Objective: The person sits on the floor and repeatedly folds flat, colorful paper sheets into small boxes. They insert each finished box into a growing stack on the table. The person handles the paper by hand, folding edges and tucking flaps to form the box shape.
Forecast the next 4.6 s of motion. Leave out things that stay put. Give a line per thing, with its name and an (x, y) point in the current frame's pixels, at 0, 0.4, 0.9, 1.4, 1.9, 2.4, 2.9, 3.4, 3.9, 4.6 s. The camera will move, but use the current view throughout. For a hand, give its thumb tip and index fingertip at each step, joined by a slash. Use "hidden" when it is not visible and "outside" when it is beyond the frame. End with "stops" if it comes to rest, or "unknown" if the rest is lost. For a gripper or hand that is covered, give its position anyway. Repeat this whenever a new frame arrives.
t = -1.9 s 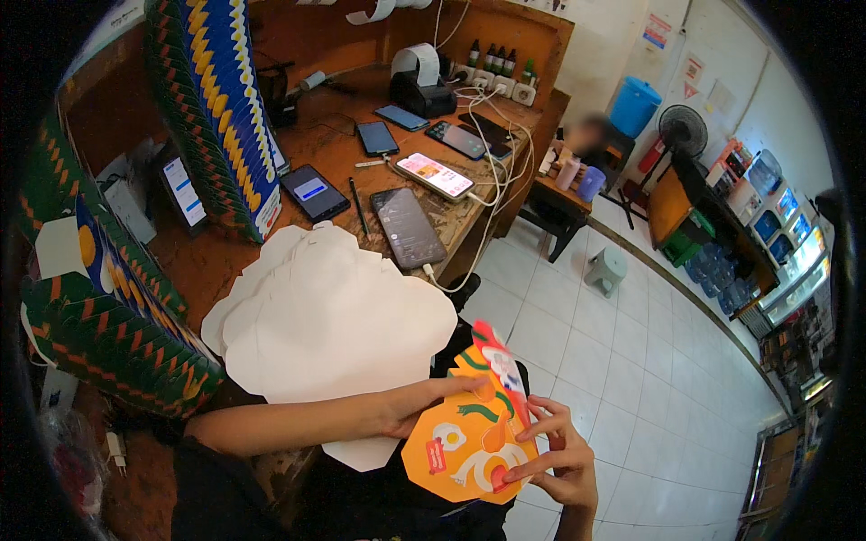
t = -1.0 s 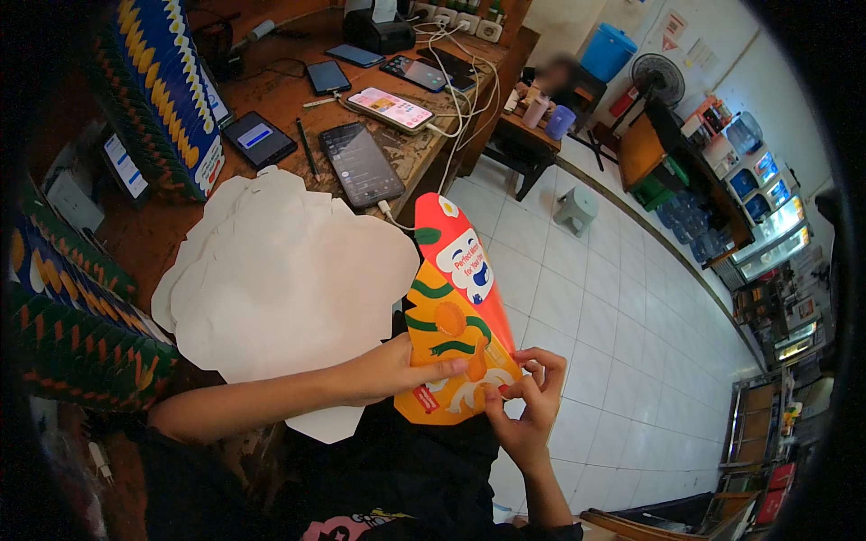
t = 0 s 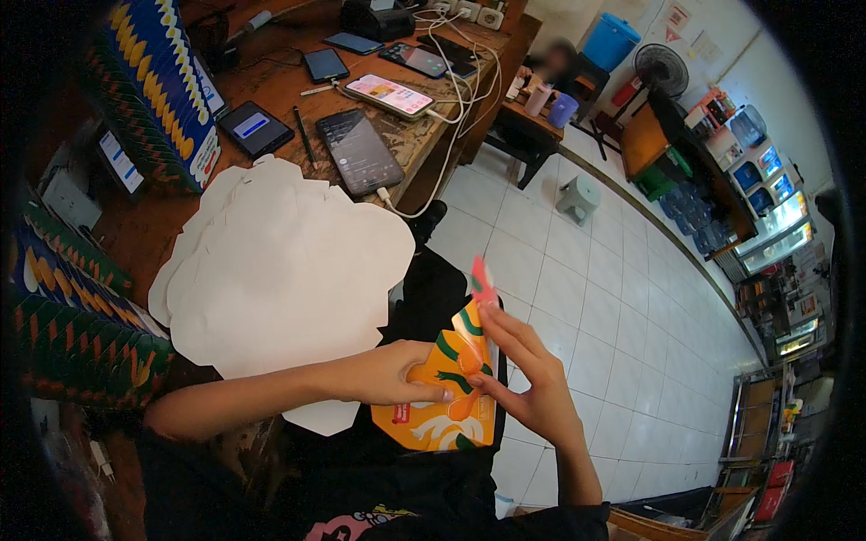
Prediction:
colorful folding paper box: (453, 381) (472, 388) (447, 405) (445, 408) (444, 408) (449, 428) (476, 391) (477, 380) (464, 383) (468, 361)
left hand: (455, 403)/(447, 386) (469, 361)/(456, 375) (462, 381)/(461, 377) (459, 388)/(456, 384) (461, 391)/(459, 384) (462, 410)/(450, 413) (455, 352)/(474, 384) (467, 405)/(467, 394) (465, 409)/(464, 395) (461, 365)/(469, 351)
right hand: (475, 382)/(480, 319) (517, 373)/(513, 355) (503, 398)/(484, 376) (504, 400)/(478, 388) (503, 403)/(486, 390) (482, 426)/(480, 368) (475, 495)/(465, 487) (508, 421)/(512, 390) (485, 402)/(482, 373) (496, 427)/(509, 410)

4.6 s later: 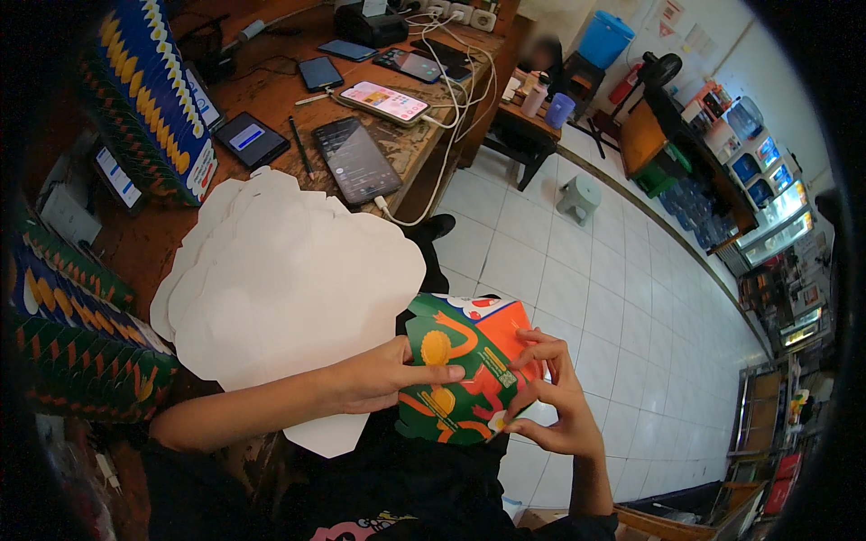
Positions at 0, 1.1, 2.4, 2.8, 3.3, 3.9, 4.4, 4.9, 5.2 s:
colorful folding paper box: (471, 369) (474, 368) (469, 398) (457, 414) (463, 432) (464, 406) (458, 405) (452, 414) (455, 411)
left hand: (464, 373)/(471, 359) (473, 396)/(477, 378) (467, 446)/(449, 445) (467, 452)/(442, 450) (462, 447)/(445, 451) (468, 390)/(470, 383) (467, 386)/(466, 381) (471, 407)/(473, 387) (471, 406)/(474, 384)
right hand: (501, 434)/(513, 417) (497, 414)/(517, 422) (487, 435)/(501, 368) (479, 440)/(472, 393) (504, 432)/(498, 405) (515, 402)/(514, 370) (517, 403)/(514, 373) (503, 410)/(488, 406) (508, 425)/(509, 398)

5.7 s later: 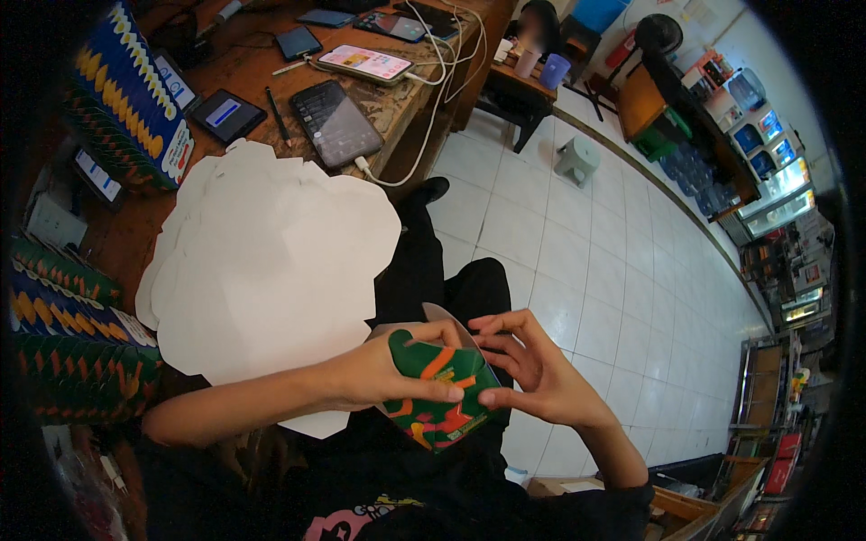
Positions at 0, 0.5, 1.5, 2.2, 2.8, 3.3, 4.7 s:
colorful folding paper box: (440, 385) (495, 320) hidden hidden hidden hidden hidden
left hand: (466, 398)/(453, 367) (417, 349)/(403, 239) unknown
right hand: (486, 402)/(488, 327) (525, 398)/(544, 255) unknown

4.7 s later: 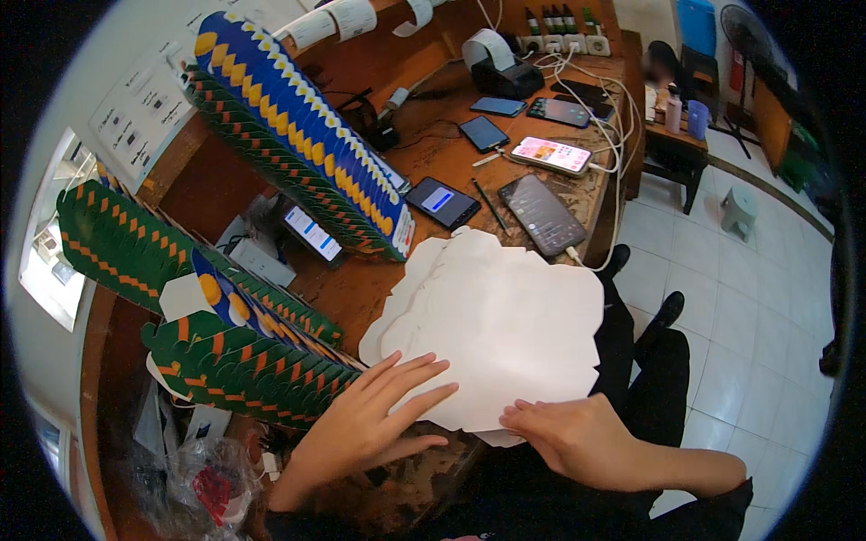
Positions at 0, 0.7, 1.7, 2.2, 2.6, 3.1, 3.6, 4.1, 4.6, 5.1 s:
colorful folding paper box: (503, 335) (474, 316) (669, 340) (631, 350) (664, 378) (639, 369) (668, 378) (670, 389) (646, 429) (622, 433)
left hand: (433, 430)/(446, 397) (386, 356)/(380, 345) (600, 370)/(599, 319) (610, 396)/(616, 364) (614, 330)/(647, 371) (645, 428)/(653, 402) (661, 431)/(666, 415) (661, 443)/(674, 414) (644, 457)/(659, 448) (625, 449)/(632, 440)
right hand: (525, 443)/(512, 416) (526, 427)/(522, 324) (772, 284)/(784, 230) (647, 388)/(640, 340) (707, 416)/(700, 411) (650, 446)/(676, 433) (683, 432)/(696, 434) (674, 445)/(690, 414) (653, 478)/(677, 438) (631, 474)/(656, 432)

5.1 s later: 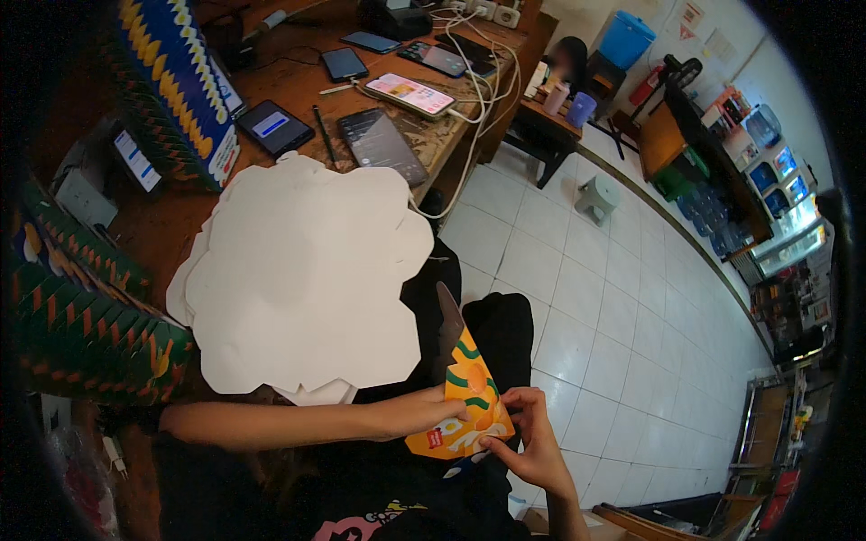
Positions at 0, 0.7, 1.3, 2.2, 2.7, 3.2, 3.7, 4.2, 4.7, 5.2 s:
colorful folding paper box: (464, 395) (473, 435) (477, 430) (483, 443) (490, 422) (504, 424) (499, 405) (484, 430) (496, 373) (483, 381)
left hand: (472, 417)/(478, 405) (478, 452)/(469, 447) (484, 410)/(483, 416) (491, 438)/(490, 439) (466, 359)/(508, 410) (491, 456)/(493, 438) (480, 400)/(496, 396) (489, 421)/(493, 412) (492, 423)/(489, 400) (485, 422)/(484, 390)
right hand: (483, 441)/(505, 398) (493, 447)/(489, 396) (518, 430)/(512, 402) (519, 454)/(527, 416) (514, 486)/(513, 457) (520, 449)/(528, 392) (527, 451)/(525, 432) (531, 472)/(526, 464) (503, 439)/(523, 435) (501, 442)/(521, 434)

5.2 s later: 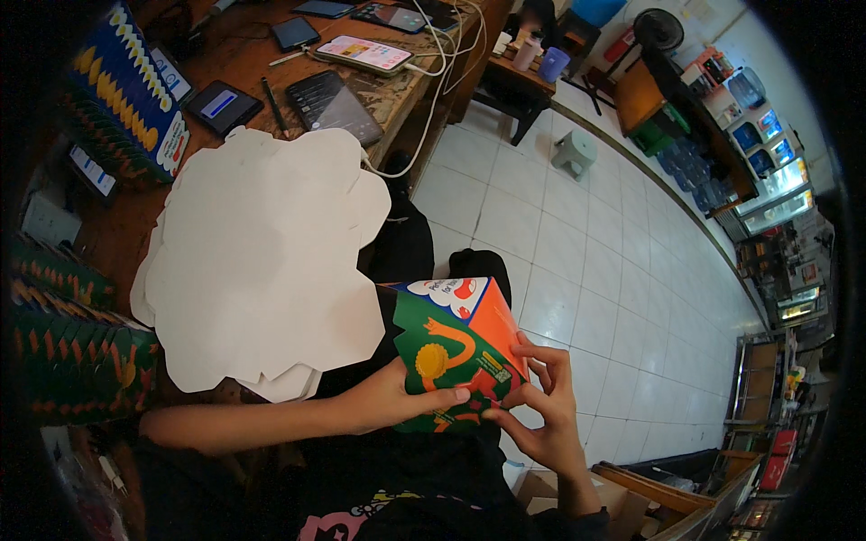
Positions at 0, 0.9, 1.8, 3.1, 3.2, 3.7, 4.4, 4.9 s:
colorful folding paper box: (460, 352) (462, 407) (460, 427) (472, 451) (437, 470) hidden hidden hidden
left hand: (465, 398)/(463, 360) (465, 434)/(466, 410) (464, 416)/(462, 404) (472, 487)/(495, 421) (321, 517)/(335, 366) unknown
right hand: (485, 417)/(506, 407) (484, 418)/(479, 357) (507, 423)/(495, 392) (520, 473)/(485, 322) (509, 500)/(412, 296) unknown

